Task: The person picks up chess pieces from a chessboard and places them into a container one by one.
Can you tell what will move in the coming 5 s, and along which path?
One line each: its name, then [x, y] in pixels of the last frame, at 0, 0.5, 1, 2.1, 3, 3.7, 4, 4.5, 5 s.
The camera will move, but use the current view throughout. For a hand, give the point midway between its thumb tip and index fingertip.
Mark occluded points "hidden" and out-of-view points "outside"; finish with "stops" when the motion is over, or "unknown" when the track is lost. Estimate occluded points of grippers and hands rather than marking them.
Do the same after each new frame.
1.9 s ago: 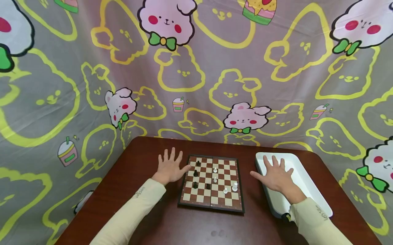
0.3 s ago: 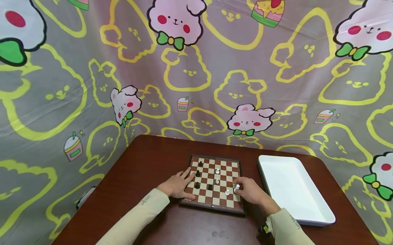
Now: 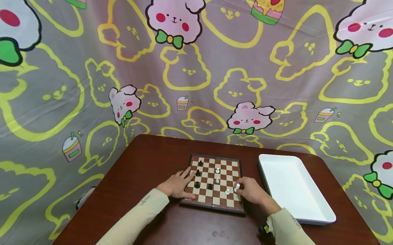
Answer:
tall white chess piece: [237, 187] [237, 187] [237, 187] [240, 184] [270, 163] [279, 172] [283, 176] stops
right hand: [236, 190] [236, 190] [236, 188] [237, 186] [266, 166] [248, 170] [231, 184] [226, 193] [227, 192]

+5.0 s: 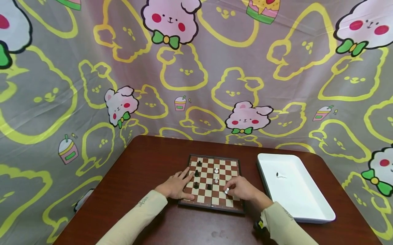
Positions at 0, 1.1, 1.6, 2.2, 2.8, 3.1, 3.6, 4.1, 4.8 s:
white chess piece: [227, 191] [262, 165] hidden hidden [270, 164] stops
white chess piece: [217, 181] [217, 181] [217, 181] [217, 181] [217, 181] [217, 181] [217, 181] [223, 179] [261, 165]
right hand: [225, 192] [260, 166] [270, 166] [246, 170] [219, 182] [216, 181] [216, 183] [221, 181] [261, 166]

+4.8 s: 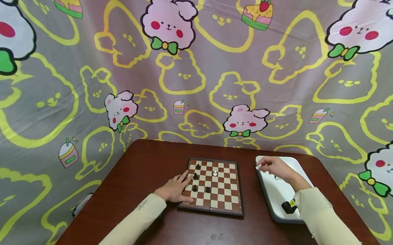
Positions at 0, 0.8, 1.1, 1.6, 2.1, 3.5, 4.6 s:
white chess piece: [259, 167] hidden hidden [270, 166] stops
white chess piece: [215, 174] [215, 174] [215, 174] [215, 174] [215, 174] [232, 168] [260, 164]
right hand: [258, 168] [267, 167] [255, 167] [231, 171] [217, 172] [231, 168] [265, 168]

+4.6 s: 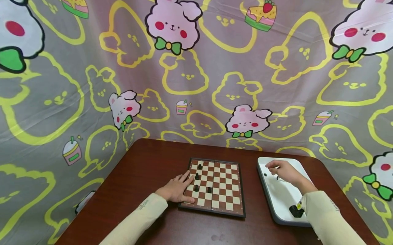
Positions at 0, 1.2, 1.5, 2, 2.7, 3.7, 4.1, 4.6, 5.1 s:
black chess piece: [209, 190] [209, 189] [209, 189] [225, 181] [268, 173] [276, 182] stops
right hand: [268, 169] [208, 190] [207, 191] [224, 182] [266, 174] [225, 183] [202, 189] [196, 188] [196, 190]

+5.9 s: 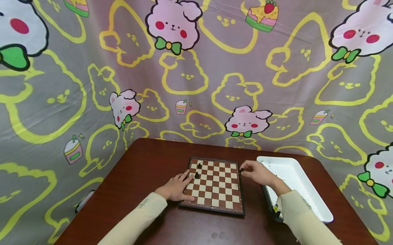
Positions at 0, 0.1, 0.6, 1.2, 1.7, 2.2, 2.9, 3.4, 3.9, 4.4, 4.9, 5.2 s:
black chess piece: [243, 169] [246, 170] [271, 172] [274, 207] stops
black chess piece: [196, 176] [196, 176] [196, 176] [196, 176] [196, 176] [196, 176] [197, 175] [197, 175] [220, 172] [247, 166] [265, 167] [270, 170]
right hand: [240, 172] [246, 171] [270, 173] [268, 172] [239, 174] [207, 179] [195, 175] [198, 178] [219, 172] [247, 166] [265, 166] [270, 170]

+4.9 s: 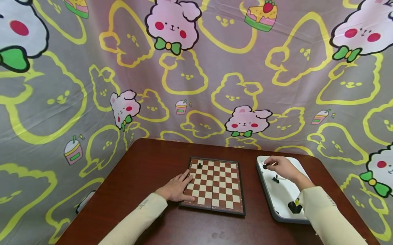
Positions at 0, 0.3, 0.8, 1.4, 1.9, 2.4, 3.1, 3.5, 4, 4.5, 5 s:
black chess piece: [265, 167] [270, 170] [264, 175] [264, 175] [264, 175] [264, 175] [264, 175] [264, 175] [264, 175] [264, 175] hidden
black chess piece: [200, 166] [200, 166] [200, 166] [200, 166] [200, 166] [200, 166] [200, 166] [199, 165] [200, 166] [203, 166] [223, 164]
right hand: [265, 166] [270, 170] [269, 169] [246, 166] [225, 166] [212, 166] [201, 164] [199, 165] [198, 166] [202, 168] [223, 165]

